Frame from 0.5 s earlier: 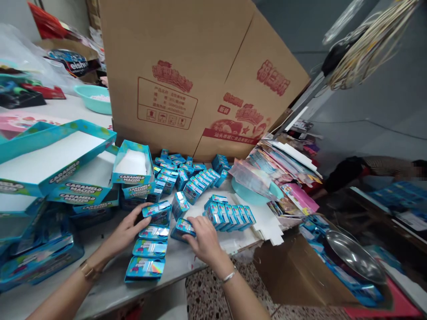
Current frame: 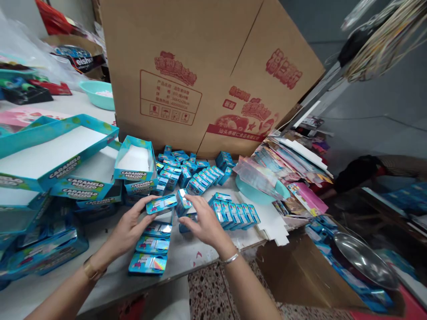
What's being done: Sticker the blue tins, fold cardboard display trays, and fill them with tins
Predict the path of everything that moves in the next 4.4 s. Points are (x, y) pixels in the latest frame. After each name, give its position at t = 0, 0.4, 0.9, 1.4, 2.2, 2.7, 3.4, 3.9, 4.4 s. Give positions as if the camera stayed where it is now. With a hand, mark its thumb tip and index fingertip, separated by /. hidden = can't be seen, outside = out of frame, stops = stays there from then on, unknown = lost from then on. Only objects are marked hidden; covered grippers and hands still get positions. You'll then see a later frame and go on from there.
teal cardboard display tray: (153, 238) (153, 238) (141, 241) (143, 243) (121, 255) (134, 285) (144, 254) stops
three packs of blue tins: (153, 246) (153, 246) (152, 248) (153, 249) (113, 270) (128, 256) (142, 222) stops
pack of blue tins: (161, 205) (162, 213) (183, 213) (195, 218) (195, 218) (195, 218) (195, 218) (189, 220) (190, 225)
pack of blue tins: (185, 227) (185, 227) (187, 232) (189, 237) (190, 242) (190, 242) (198, 235) (184, 234) (183, 238)
left hand: (156, 214)/(158, 199) (153, 218)/(156, 200) (149, 279)/(140, 223) (149, 276)/(141, 228) (138, 286)/(89, 266) (106, 274)/(109, 249) (144, 249)/(120, 228) (193, 282)/(175, 249) (200, 255)/(172, 236)
right hand: (181, 219)/(183, 198) (162, 224)/(165, 207) (185, 216)/(189, 209) (185, 247)/(190, 220) (88, 272)/(121, 227) (129, 267)/(148, 236) (199, 240)/(210, 212) (181, 239)/(193, 211) (191, 206)/(191, 189)

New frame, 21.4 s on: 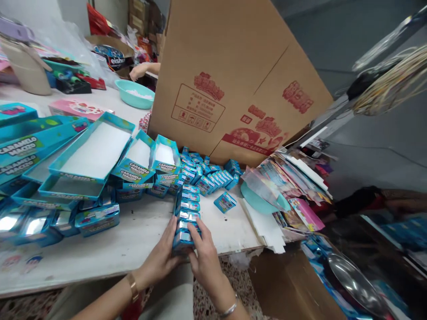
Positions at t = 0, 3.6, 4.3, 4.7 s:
teal cardboard display tray: (95, 149) (197, 227) (200, 230) (200, 230)
left hand: (183, 257)/(176, 222) (162, 230)/(159, 210) (174, 193)/(148, 183) (169, 199)/(152, 189)
right hand: (196, 250)/(188, 225) (196, 256)/(190, 257) (186, 180)/(190, 165) (179, 193)/(187, 178)

